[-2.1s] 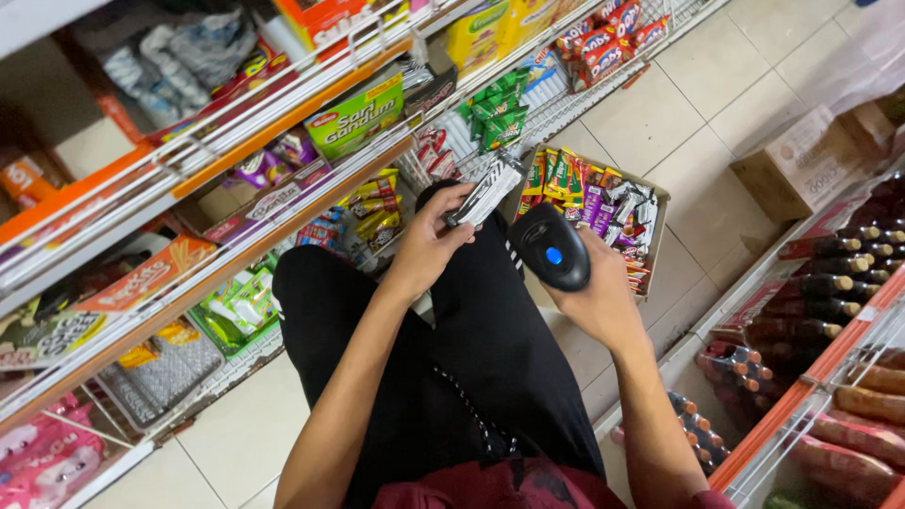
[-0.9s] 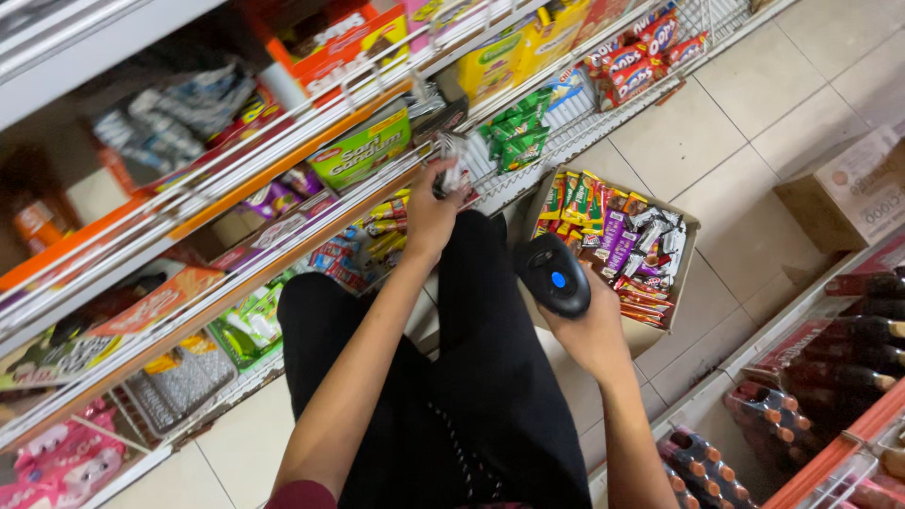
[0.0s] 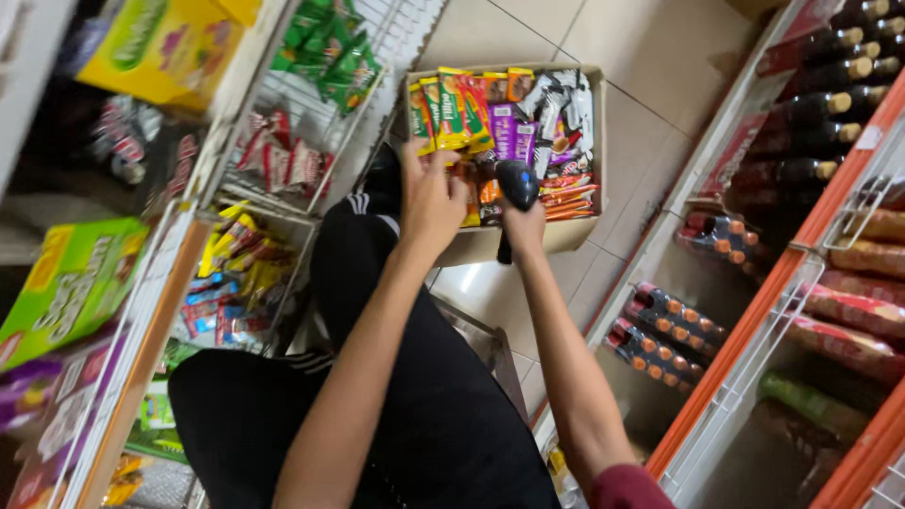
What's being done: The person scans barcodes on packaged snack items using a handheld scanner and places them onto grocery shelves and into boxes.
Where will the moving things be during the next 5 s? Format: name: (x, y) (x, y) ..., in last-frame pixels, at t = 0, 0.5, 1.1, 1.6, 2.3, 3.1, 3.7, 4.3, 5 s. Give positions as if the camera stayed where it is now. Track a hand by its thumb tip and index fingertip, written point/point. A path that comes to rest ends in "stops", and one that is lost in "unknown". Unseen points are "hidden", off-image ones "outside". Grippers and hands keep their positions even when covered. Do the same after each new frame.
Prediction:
black handheld barcode scanner: (515, 188) (532, 116) (545, 157) (543, 138) (535, 202) (456, 298) (407, 320) (396, 312) (375, 380)
black-and-white Top snack bar: hidden hidden hidden hidden (500, 212) (365, 350) (346, 370) (340, 379) (311, 325)
left hand: (455, 180)/(450, 152) (466, 184)/(465, 175) (452, 200)/(452, 196) (463, 192)/(463, 189) (485, 197)/(478, 168) (386, 370)/(367, 330) (359, 373)/(369, 341) (353, 344)/(353, 349) (306, 298)/(318, 298)
right hand: (499, 199)/(502, 198) (521, 132)/(525, 133) (536, 177)/(537, 160) (528, 152)/(529, 146) (517, 218)/(516, 204) (414, 342)/(423, 312) (375, 378)/(377, 334) (372, 367)/(376, 338) (392, 409)/(383, 370)

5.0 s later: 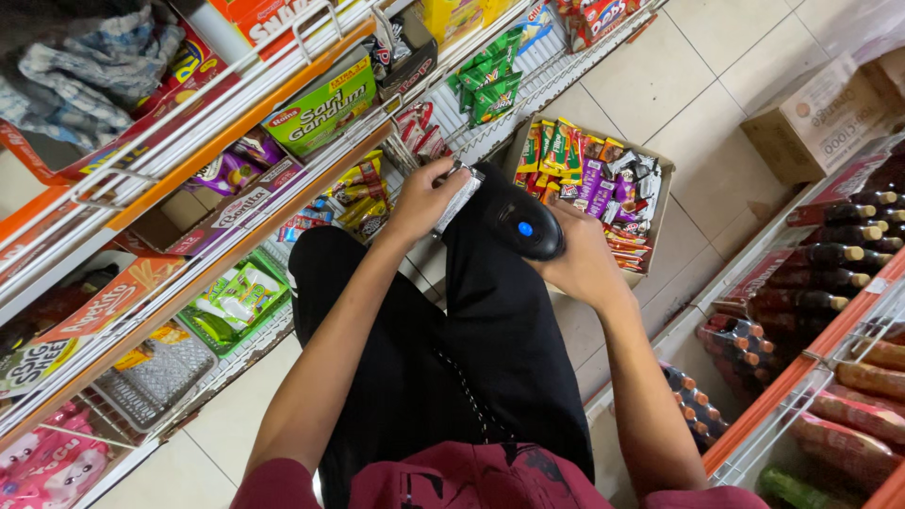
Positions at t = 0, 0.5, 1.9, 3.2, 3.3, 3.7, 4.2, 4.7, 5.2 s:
black handheld barcode scanner: (520, 223) (524, 203) (551, 226) (607, 226) (599, 224) (553, 219) (528, 222) (537, 197) (527, 166)
black-and-white Top snack bar: (457, 199) (440, 162) hidden hidden hidden hidden hidden hidden hidden
black-and-white Top snack bar: hidden hidden hidden (568, 192) (548, 184) (483, 172) (464, 181) (468, 184) (470, 195)
left hand: (468, 174)/(468, 184) (459, 158)/(456, 155) (560, 181)/(562, 179) (563, 188)/(566, 180) (543, 181)/(550, 174) (480, 184)/(483, 153) (469, 190)/(468, 166) (476, 208)/(458, 171) (468, 216)/(463, 179)
right hand: (522, 250)/(530, 217) (502, 226)/(512, 218) (554, 240)/(559, 230) (578, 237)/(587, 222) (569, 236)/(578, 220) (565, 251)/(570, 214) (537, 250)/(542, 219) (528, 236)/(539, 191) (498, 197)/(501, 189)

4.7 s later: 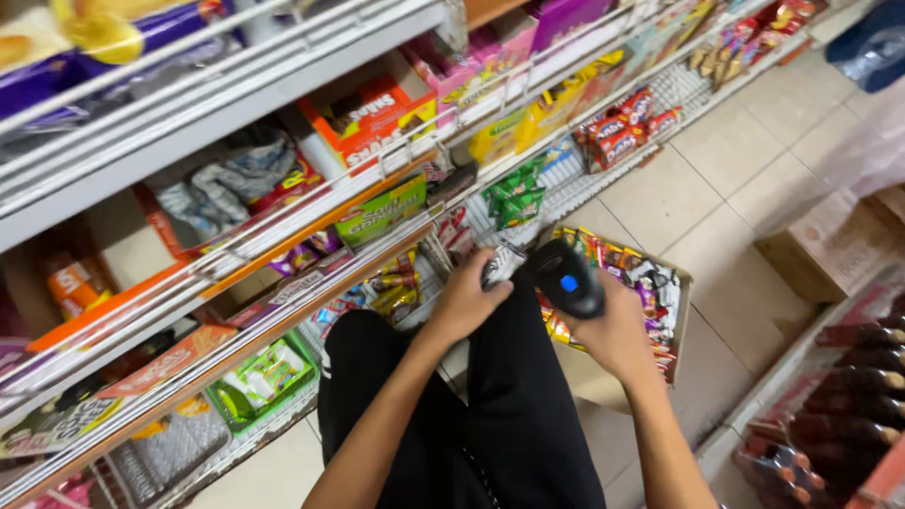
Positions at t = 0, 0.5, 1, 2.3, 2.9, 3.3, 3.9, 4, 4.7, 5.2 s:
black handheld barcode scanner: (566, 277) (557, 251) (555, 249) (548, 309) (544, 265) (534, 263) (527, 314) (526, 314) (554, 271) (575, 274)
black-and-white Top snack bar: (502, 263) (506, 272) (500, 281) (487, 269) (497, 296) (495, 297) (466, 280) (468, 281) (480, 263) (465, 158)
left hand: (508, 284)/(493, 252) (502, 291)/(500, 259) (511, 272)/(512, 270) (494, 255)/(496, 253) (505, 277)/(505, 278) (499, 271)/(499, 279) (474, 254)/(468, 264) (475, 255)/(470, 263) (490, 257)/(490, 253) (471, 187)/(470, 178)
right hand: (557, 311)/(568, 272) (530, 275)/(533, 268) (527, 273)/(532, 267) (569, 342)/(559, 307) (515, 290)/(520, 282) (512, 291)/(516, 280) (551, 343)/(539, 298) (552, 343)/(541, 300) (534, 289)/(534, 283) (557, 292)/(554, 284)

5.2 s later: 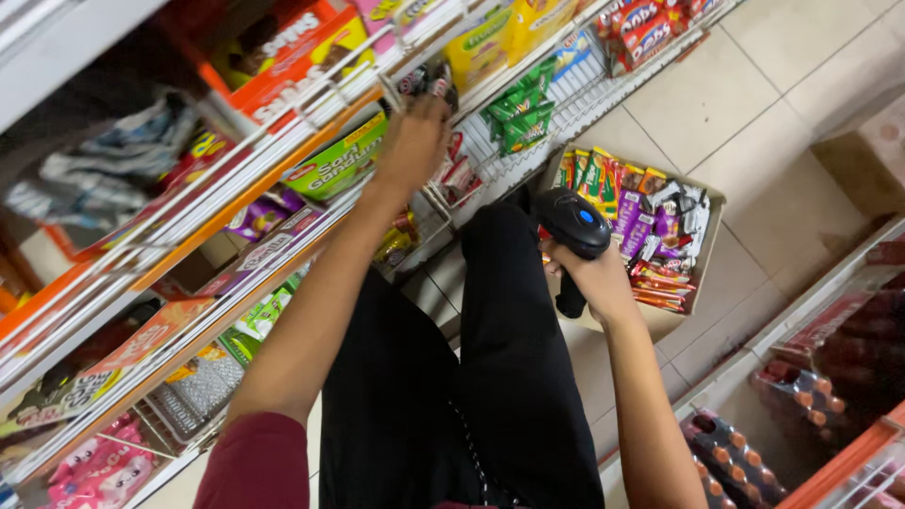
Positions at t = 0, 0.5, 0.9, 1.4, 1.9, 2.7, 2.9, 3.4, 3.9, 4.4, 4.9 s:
black handheld barcode scanner: (571, 226) (607, 272) (583, 215) (585, 208) (599, 208) (613, 209) (609, 206) (642, 239) (648, 178) (489, 265) (453, 295)
black-and-white Top snack bar: hidden hidden hidden hidden hidden hidden hidden hidden (584, 204) (419, 221) (385, 260)
left hand: (447, 126)/(445, 115) (436, 116)/(404, 87) (574, 172)/(574, 151) (595, 192)/(592, 191) (587, 199)/(583, 200) (580, 200)/(577, 201) (582, 201)/(577, 201) (583, 209)/(582, 194) (577, 217)/(586, 187) (415, 241)/(417, 213) (388, 264)/(395, 249)
right hand: (550, 247)/(547, 238) (591, 285)/(593, 284) (578, 230)/(591, 215) (580, 223)/(591, 208) (582, 216)/(587, 217) (596, 208)/(610, 215) (589, 207)/(607, 215) (620, 238)/(631, 236) (606, 199)/(617, 182) (473, 298)/(482, 284) (459, 320)/(466, 291)

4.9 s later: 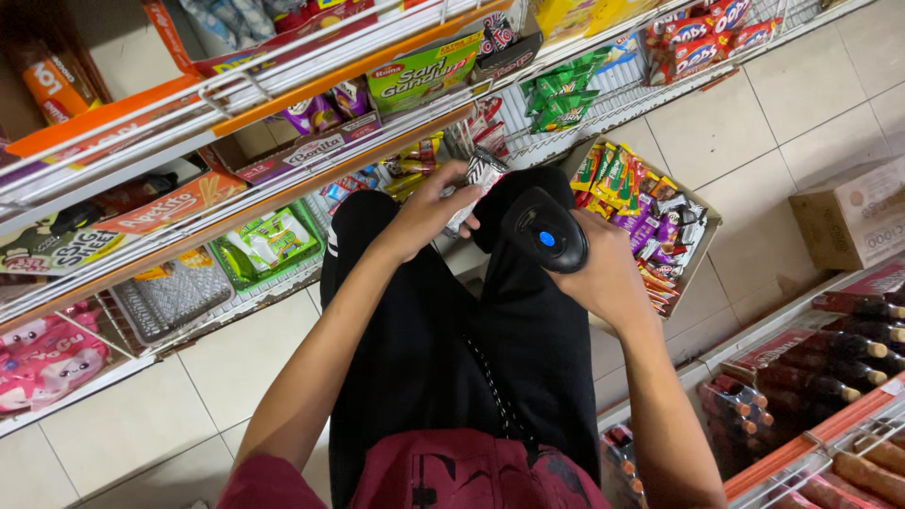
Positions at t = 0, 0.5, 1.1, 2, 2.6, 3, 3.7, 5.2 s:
black handheld barcode scanner: (544, 230) (559, 215) (614, 209) (684, 221) (699, 185) (709, 221) (652, 226) (650, 191)
black-and-white Top snack bar: (474, 188) (481, 188) (527, 27) hidden hidden hidden hidden hidden
black-and-white Top snack bar: hidden hidden hidden hidden hidden (689, 209) (577, 173) (559, 205)
left hand: (480, 190)/(483, 181) (486, 194)/(477, 168) (546, 61)/(561, 31) (674, 190)/(679, 176) (663, 188)/(663, 180) (644, 188)/(652, 177) (587, 198)/(579, 158) (562, 207)/(566, 204)
right hand: (544, 255)/(559, 229) (545, 238)/(564, 213) (592, 227)/(609, 204) (665, 220)/(673, 221) (681, 181)/(697, 196) (684, 222)/(695, 218) (628, 249)/(658, 218) (603, 214)/(629, 196)

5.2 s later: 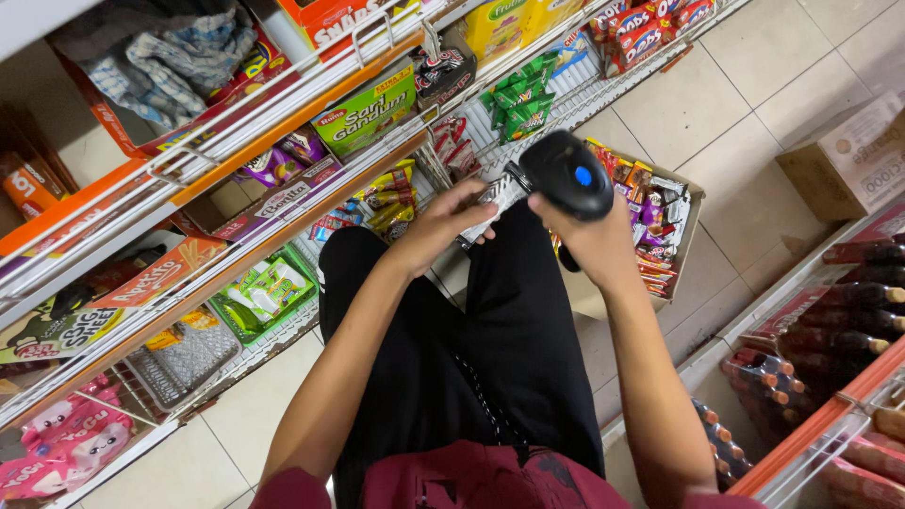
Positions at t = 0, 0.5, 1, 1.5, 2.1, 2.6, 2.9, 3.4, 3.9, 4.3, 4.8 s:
black handheld barcode scanner: (567, 177) (550, 170) (545, 169) (536, 210) (542, 204) (588, 171) (598, 179) (603, 173) (659, 182) (716, 197) (654, 201)
black-and-white Top snack bar: (491, 205) (480, 214) (487, 205) (467, 182) (475, 202) (437, 66) (433, 47) hidden hidden hidden hidden
black-and-white Top snack bar: hidden hidden hidden hidden hidden (514, 193) (529, 197) (528, 190) (578, 189) (623, 202) (582, 185)
black Top display box: (444, 71) (444, 71) (444, 71) (444, 71) (444, 71) (444, 71) (439, 49) (455, 45) (489, 102) (517, 191) (537, 247)
left hand: (495, 207)/(502, 203) (499, 211)/(491, 212) (501, 224)/(486, 187) (472, 200)/(458, 163) (498, 223)/(494, 187) (464, 119)/(461, 92) (441, 68)/(436, 51) (454, 85)/(458, 54) (495, 200)/(508, 174) (522, 295)/(536, 274) (549, 362)/(567, 333)
right hand: (530, 206)/(550, 185) (517, 203)/(525, 185) (510, 200)/(517, 188) (526, 236)/(544, 197) (509, 230)/(526, 207) (548, 189)/(555, 181) (565, 193)/(571, 184) (564, 188)/(572, 179) (611, 193)/(627, 175) (660, 205)/(680, 190) (605, 210)/(621, 206)

